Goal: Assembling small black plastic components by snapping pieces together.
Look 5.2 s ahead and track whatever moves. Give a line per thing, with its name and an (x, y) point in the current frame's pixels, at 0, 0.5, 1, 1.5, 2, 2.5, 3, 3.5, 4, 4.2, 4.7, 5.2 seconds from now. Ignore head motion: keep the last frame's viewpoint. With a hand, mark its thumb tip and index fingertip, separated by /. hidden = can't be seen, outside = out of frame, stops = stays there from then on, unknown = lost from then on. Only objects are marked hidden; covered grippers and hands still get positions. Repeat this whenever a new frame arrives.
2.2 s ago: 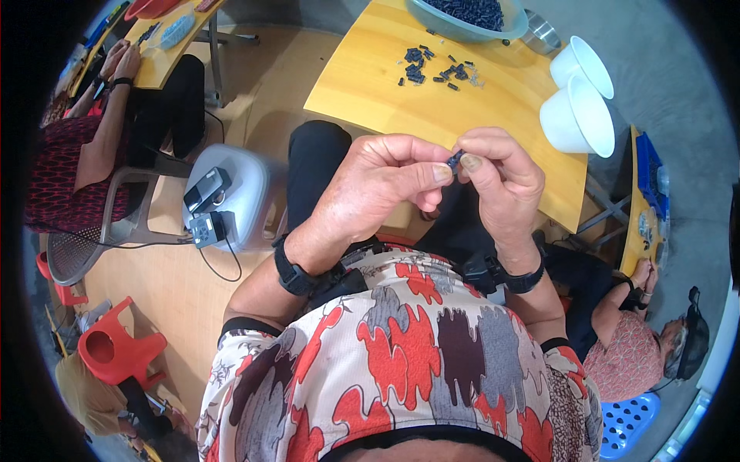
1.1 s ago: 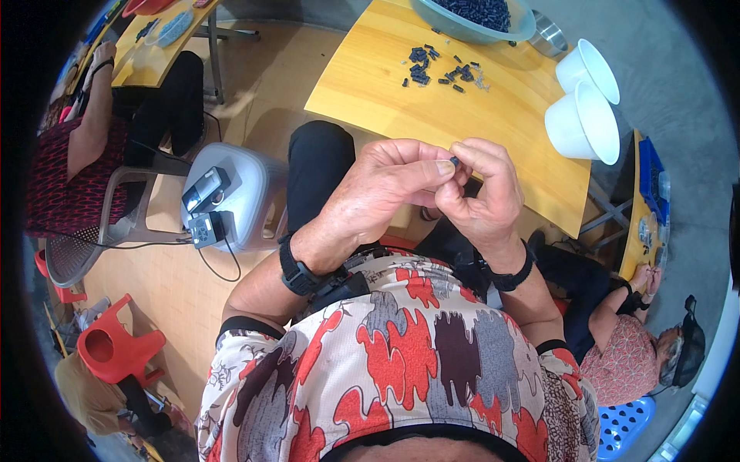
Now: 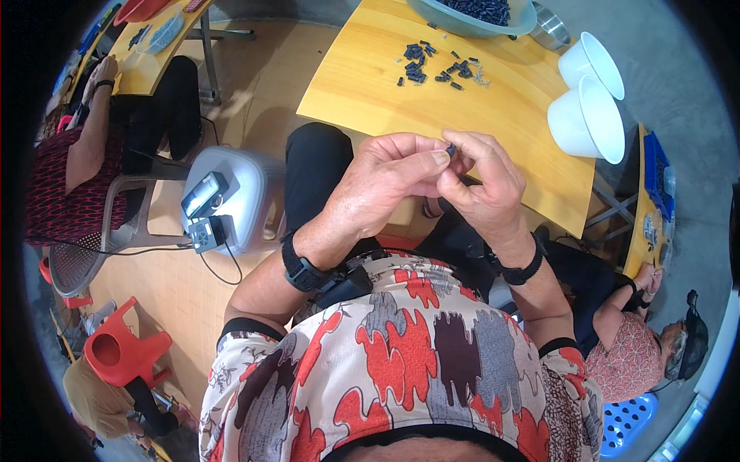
small black plastic assembly: (451, 150) (460, 154) (454, 141) (603, 118) hidden hidden hidden hidden hidden hidden hidden hidden
small black plastic housing: (456, 85) (456, 85) (456, 85) (456, 85) (456, 85) (441, 81) (444, 98) (448, 121) (441, 134) (433, 134) (416, 150) (395, 139)
left hand: (438, 152)/(450, 159) (452, 170)/(463, 181) (448, 150)/(460, 170) (427, 157)/(438, 162) (418, 143)/(429, 148) (406, 141)/(417, 147) (409, 145)/(420, 149) (416, 142)/(428, 141) (430, 151)/(433, 124) (426, 152)/(430, 127) (410, 162)/(409, 151) (389, 144)/(400, 140)
right hand: (443, 165)/(449, 136) (442, 167)/(458, 140) (443, 160)/(454, 134) (593, 124)/(603, 108) (481, 106)/(481, 102) (438, 90)/(438, 86) (453, 94)/(458, 92) (452, 123)/(443, 118) (460, 130)/(439, 138) (453, 126)/(433, 139) (426, 131)/(427, 134) (420, 94)/(418, 88)

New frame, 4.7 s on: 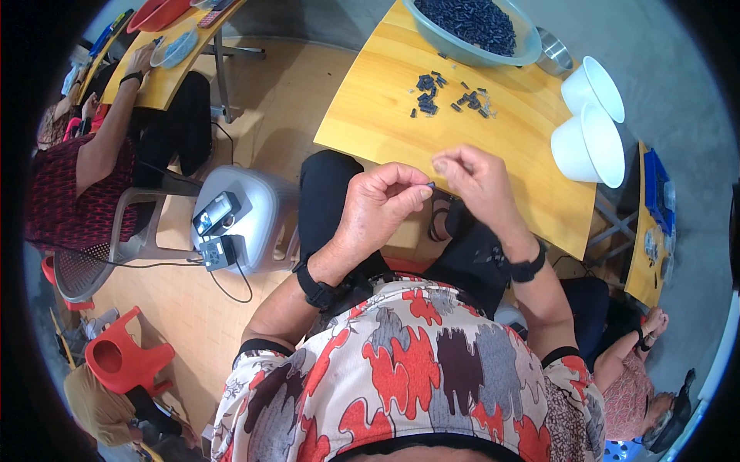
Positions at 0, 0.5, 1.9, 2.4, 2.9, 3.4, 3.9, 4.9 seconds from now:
small black plastic housing: (430, 185) (410, 173) (484, 216) (481, 227) (472, 234) (461, 227) (457, 212) (437, 188)
tiny metal clip: hidden hidden (494, 199) (482, 219) (471, 225) (465, 212) (459, 199) hidden
left hand: (424, 194)/(423, 184) (404, 178)/(414, 173) (466, 215)/(475, 204) (466, 224)/(473, 209) (462, 229)/(468, 216) (452, 220)/(460, 210) (445, 209)/(455, 198) (421, 193)/(432, 184)
right hand: (439, 165)/(439, 166) (430, 125)/(429, 118) (500, 206)/(495, 191) (490, 223)/(486, 211) (485, 221)/(479, 214) (475, 215)/(470, 207) (468, 206)/(467, 196) (463, 171)/(463, 166)

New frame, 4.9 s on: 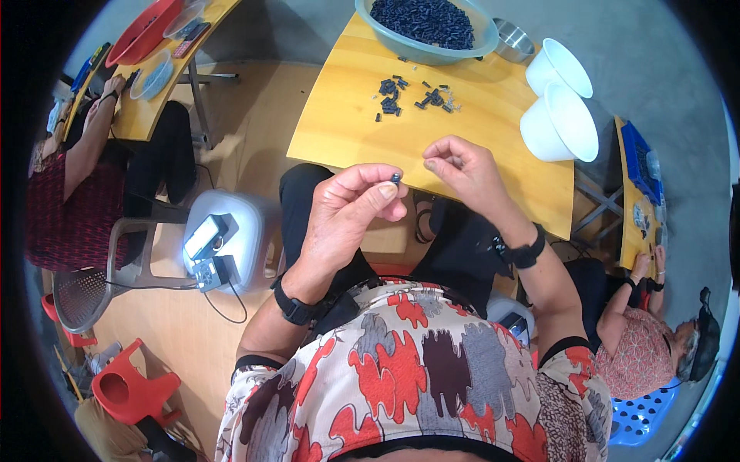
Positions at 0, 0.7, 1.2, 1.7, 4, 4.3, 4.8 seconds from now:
small black plastic housing: (395, 179) (389, 165) (387, 165) (383, 162) (381, 161) (381, 162) (374, 161)
small black plastic insert: hidden hidden hidden hidden (426, 113) (418, 111) (391, 120)
left hand: (385, 188)/(395, 178) (380, 174)/(389, 164) (377, 175)/(386, 165) (374, 171)/(383, 161) (373, 170)/(381, 160) (372, 170)/(380, 161) (367, 169)/(375, 160)
right hand: (429, 164)/(429, 160) (449, 123)/(451, 117) (436, 115)/(437, 111) (421, 113)/(424, 110) (441, 115)/(442, 113) (420, 116)/(420, 110) (405, 116)/(402, 109)

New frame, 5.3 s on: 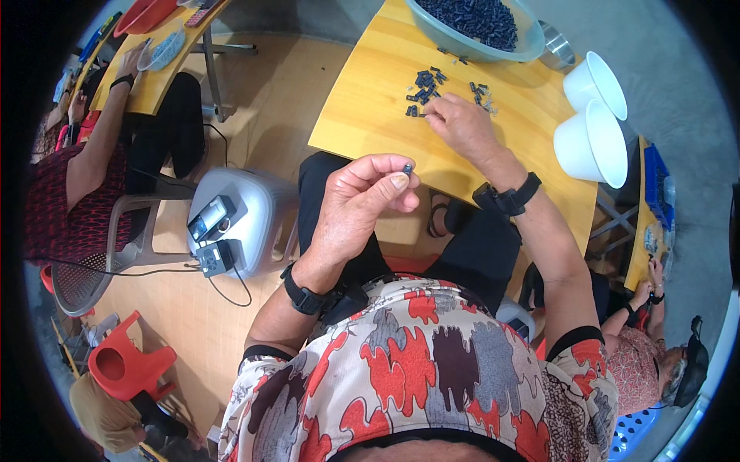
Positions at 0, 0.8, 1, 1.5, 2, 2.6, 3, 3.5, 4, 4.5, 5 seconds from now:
small black plastic housing: (407, 170) (452, 201) (461, 215) (460, 222) (457, 221) (452, 221) (450, 219) (450, 224) (444, 213) (439, 212) (438, 199)
small black plastic insert: (422, 114) (467, 200) (479, 211) (473, 217) (466, 222) (463, 222) (459, 218) (457, 212) (454, 206) stops
left hand: (397, 180)/(406, 167) (439, 213)/(450, 199) (449, 227)/(462, 210) (448, 233)/(461, 213) (445, 232)/(455, 214) (439, 232)/(451, 213) (438, 229)/(450, 212) (437, 231)/(451, 218) (433, 225)/(444, 204) (428, 227)/(437, 209) (425, 211)/(441, 194)
right hand: (430, 120)/(429, 115) (482, 195)/(482, 190) (495, 207)/(494, 203) (486, 221)/(487, 221) (488, 220)/(490, 219) (485, 221)/(487, 221) (487, 214)/(483, 215) (477, 230)/(466, 222) (476, 214)/(460, 211) (466, 203)/(456, 191) (468, 209)/(461, 197)

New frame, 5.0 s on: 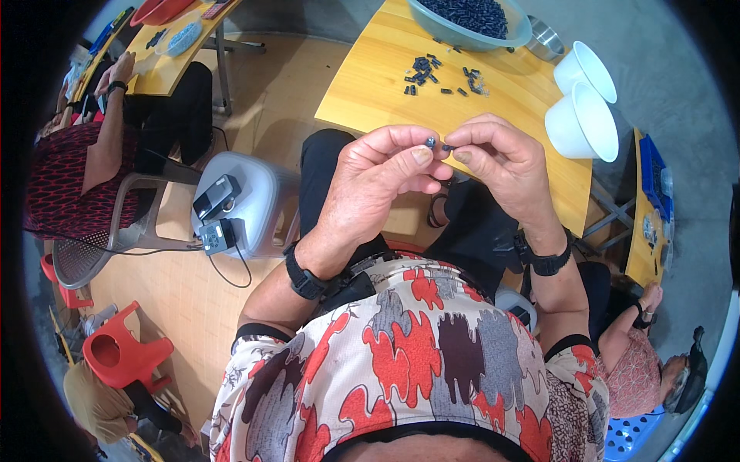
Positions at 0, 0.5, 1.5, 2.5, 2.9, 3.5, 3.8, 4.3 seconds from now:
small black plastic housing: (430, 143) (439, 155) (434, 153) (433, 146) (436, 151) (438, 156) (439, 158) (441, 162)
left hand: (419, 152)/(433, 141) (430, 161)/(440, 152) (424, 162)/(434, 155) (422, 153)/(434, 150) (425, 155)/(438, 156) (428, 154)/(442, 161) stops
right hand: (458, 154)/(452, 143) (460, 150)/(454, 140) (449, 155)/(436, 145) (438, 157)/(440, 138) (436, 170)/(435, 137) (437, 168)/(439, 141) (438, 173)/(441, 145) (440, 171)/(447, 141)

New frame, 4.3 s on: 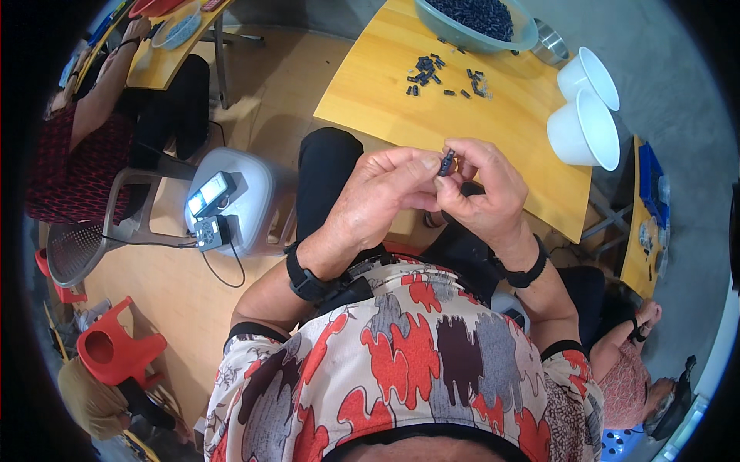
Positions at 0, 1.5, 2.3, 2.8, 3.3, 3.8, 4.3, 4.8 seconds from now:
small black plastic housing: (445, 167) (459, 164) (463, 170) (458, 170) (460, 166) (463, 169) (466, 170) (458, 142)
small black plastic insert: (450, 155) hidden (469, 163) (468, 164) (469, 158) (469, 162) hidden hidden
left hand: (431, 162)/(449, 171) (450, 168)/(463, 177) (449, 172)/(462, 180) (444, 173)/(456, 177) (445, 170)/(461, 172) (449, 172)/(464, 178) (455, 177)/(468, 179) (452, 147)/(465, 156)
right hand: (444, 177)/(453, 147) (453, 173)/(458, 152) (470, 169)/(464, 155) (469, 170)/(463, 159) (450, 196)/(476, 148) (460, 177)/(467, 148) (458, 176)/(463, 153) (451, 156)/(458, 135)

